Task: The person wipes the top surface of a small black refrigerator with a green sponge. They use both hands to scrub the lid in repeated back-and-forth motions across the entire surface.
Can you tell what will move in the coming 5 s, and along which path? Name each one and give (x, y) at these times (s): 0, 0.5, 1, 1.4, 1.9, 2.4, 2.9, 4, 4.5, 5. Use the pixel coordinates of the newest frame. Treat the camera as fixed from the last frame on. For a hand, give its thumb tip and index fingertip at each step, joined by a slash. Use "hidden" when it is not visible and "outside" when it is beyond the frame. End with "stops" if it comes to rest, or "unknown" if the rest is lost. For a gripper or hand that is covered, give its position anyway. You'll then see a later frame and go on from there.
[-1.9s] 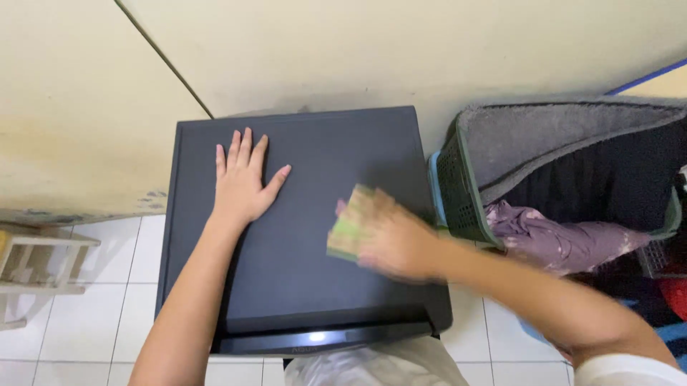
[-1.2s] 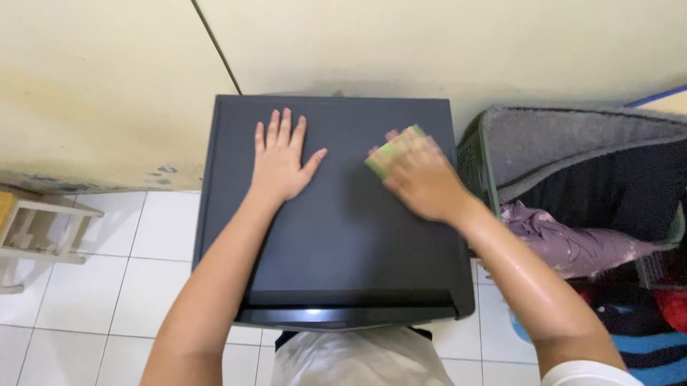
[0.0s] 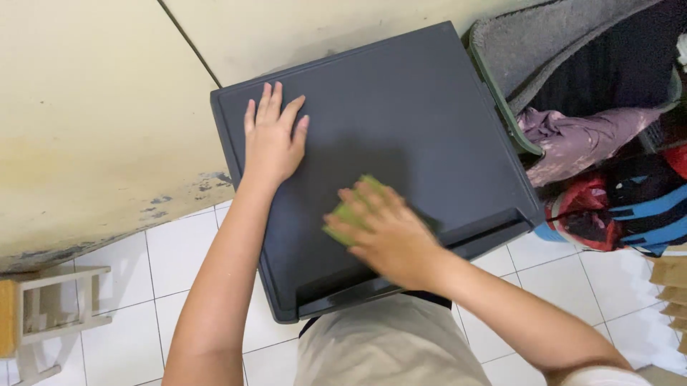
green sponge with dark scouring side: (365, 217) (326, 238) (494, 177) (326, 258) (456, 172) (386, 71) (360, 69) (339, 83) (430, 118) (454, 99)
left hand: (305, 119)/(304, 99) (312, 97)/(296, 85) (312, 98)/(295, 87) (310, 98)/(293, 86) (310, 97)/(293, 89) (294, 107)/(288, 100) (302, 126)/(280, 113) (300, 119)/(278, 105) (323, 126)/(295, 101) (323, 127)/(294, 104)
right hand: (354, 242)/(334, 211) (313, 272)/(292, 238) (460, 184)/(462, 149) (322, 283)/(300, 244) (442, 190)/(430, 153) (355, 85)/(354, 55) (339, 81)/(331, 69) (299, 98)/(302, 71) (389, 138)/(392, 111) (429, 108)/(426, 73)

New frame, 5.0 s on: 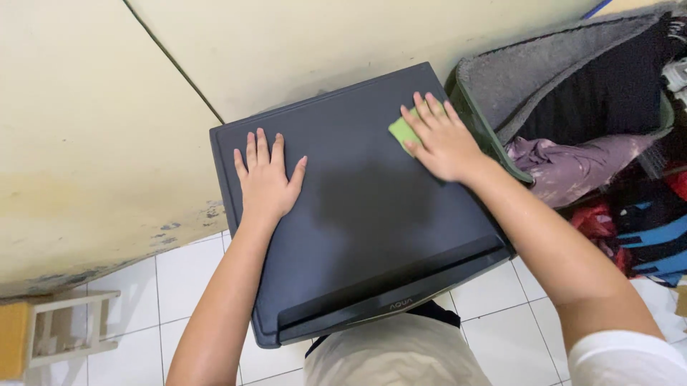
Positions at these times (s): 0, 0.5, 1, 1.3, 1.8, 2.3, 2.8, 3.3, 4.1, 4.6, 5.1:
green sponge with dark scouring side: (427, 133) (429, 144) (424, 128) (396, 207) (394, 123) (442, 124) (422, 209) (433, 96) (401, 111) (406, 158) (379, 206)
left hand: (306, 159)/(281, 138) (312, 160)/(287, 137) (350, 153)/(324, 127) (349, 154)/(323, 129) (340, 152)/(330, 135) (337, 158)/(336, 135) (338, 155)/(331, 135) (335, 157)/(329, 137) (331, 153)/(324, 141) (309, 149)/(315, 141) (311, 145)/(311, 135)
right hand: (404, 141)/(402, 109) (411, 169)/(398, 133) (408, 145)/(391, 121) (388, 220)/(359, 196) (375, 140)/(365, 108) (419, 136)/(416, 106) (405, 229)/(389, 195) (406, 101)/(412, 71) (378, 131)/(372, 97) (396, 180)/(372, 163) (369, 228)/(341, 208)

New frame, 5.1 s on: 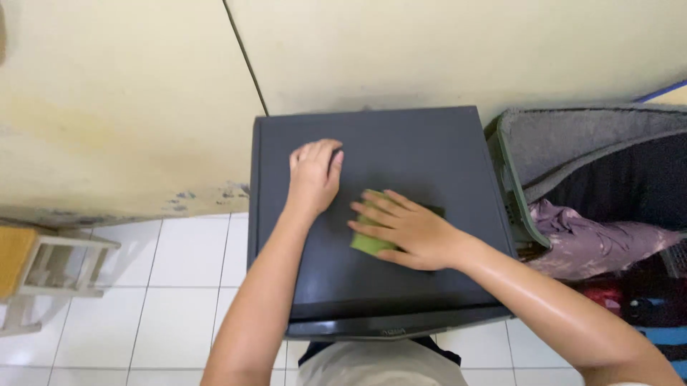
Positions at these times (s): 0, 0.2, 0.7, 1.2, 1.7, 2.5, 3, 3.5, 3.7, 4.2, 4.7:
green sponge with dark scouring side: (391, 227) (413, 166) (379, 275) (356, 163) (398, 172) (371, 145) (393, 192) (339, 245) (354, 252) (283, 173) (375, 231)
left hand: (341, 154)/(343, 145) (340, 154)/(342, 146) (328, 143)/(332, 140) (315, 142)/(322, 135) (321, 137)/(323, 138) (302, 131)/(313, 135) (296, 130)/(302, 136) (292, 130)/(301, 134) (346, 163)/(347, 153) (320, 170)/(303, 138) (407, 247)/(412, 209)
right hand: (376, 246)/(354, 220) (395, 179)/(385, 147) (365, 292)/(344, 264) (329, 175)/(324, 145) (380, 179)/(373, 149) (348, 153)/(346, 123) (375, 205)/(362, 177) (323, 263)/(300, 231) (386, 219)/(370, 180) (437, 239)/(426, 212) (450, 221)/(437, 215)

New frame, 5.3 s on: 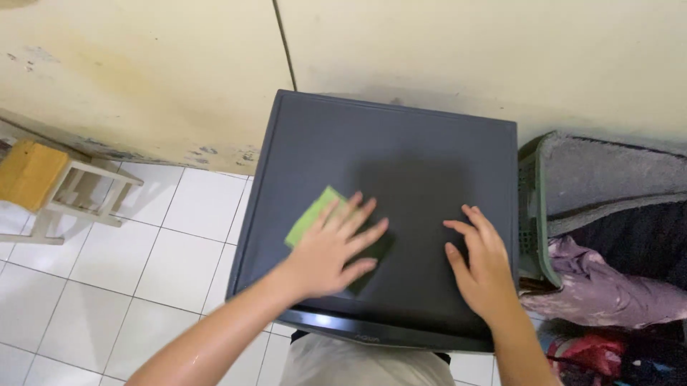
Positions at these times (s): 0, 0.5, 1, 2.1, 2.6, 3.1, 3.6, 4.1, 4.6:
green sponge with dark scouring side: (337, 238) (309, 166) (287, 181) (399, 149) (315, 190) (440, 253) (348, 168) (316, 156) (395, 200)
left hand: (372, 259)/(383, 217) (354, 193)/(357, 154) (327, 193)/(333, 156) (438, 169)/(441, 130) (356, 204)/(357, 162) (473, 295)/(487, 256) (384, 179)/(384, 140) (357, 165)/(350, 128) (426, 225)/(441, 186)
right hand: (451, 245)/(448, 224) (446, 243)/(448, 217) (449, 243)/(450, 219) (464, 246)/(473, 216) (493, 238)/(488, 217) (500, 234)/(496, 214) (486, 237)/(482, 220) stops

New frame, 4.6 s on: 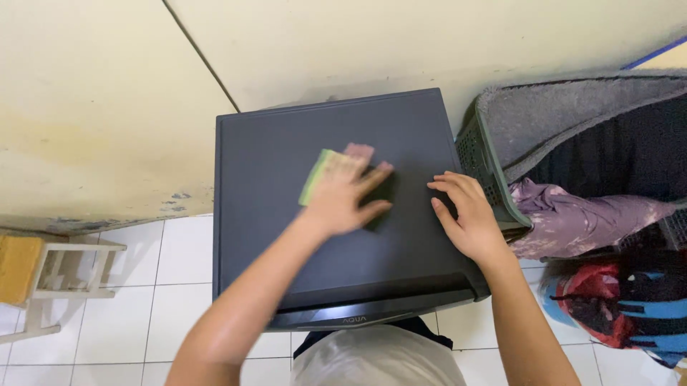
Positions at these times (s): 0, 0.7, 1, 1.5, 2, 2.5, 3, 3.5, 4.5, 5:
green sponge with dark scouring side: (346, 188) (315, 196) (256, 151) (250, 149) (319, 186) (320, 175) (377, 163) (386, 172) (359, 136) (402, 162)
left hand: (383, 203)/(385, 164) (354, 210)/(358, 172) (300, 147)/(283, 117) (293, 151)/(278, 119) (360, 191)/(358, 155) (350, 161)/(337, 127) (296, 158)/(280, 128) stops
right hand: (435, 197)/(431, 185) (405, 195)/(403, 173) (374, 166)/(369, 144) (367, 170)/(370, 137) (378, 167)/(375, 138) (377, 160)/(374, 139) (363, 179)/(361, 147) (371, 192)/(360, 157) (334, 156)/(343, 124) (377, 184)/(375, 146)

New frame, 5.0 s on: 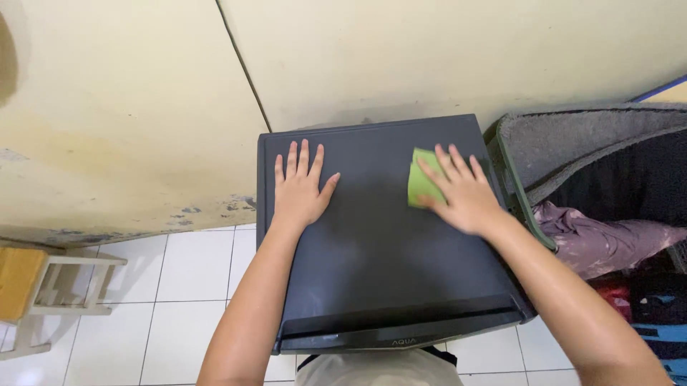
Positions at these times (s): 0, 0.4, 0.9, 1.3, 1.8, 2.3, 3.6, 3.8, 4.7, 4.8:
green sponge with dark scouring side: (444, 180) (377, 198) (449, 258) (449, 159) (413, 233) (445, 242) (301, 169) (298, 161) (324, 187) (329, 159)
left hand: (339, 174)/(322, 147) (345, 178)/(323, 145) (347, 178)/(322, 141) (348, 179)/(321, 145) (344, 175)/(321, 144) (343, 172)/(322, 144) (296, 172)/(288, 140) (293, 165)/(284, 135) (319, 183)/(309, 151) (323, 163)/(313, 131)
right hand: (418, 200)/(416, 163) (356, 219)/(348, 182) (429, 282)/(417, 236) (427, 181)/(424, 147) (395, 258)/(383, 219) (424, 261)/(417, 225) (303, 172)/(301, 139) (300, 167)/(298, 135) (325, 186)/(322, 154) (329, 165)/(326, 134)

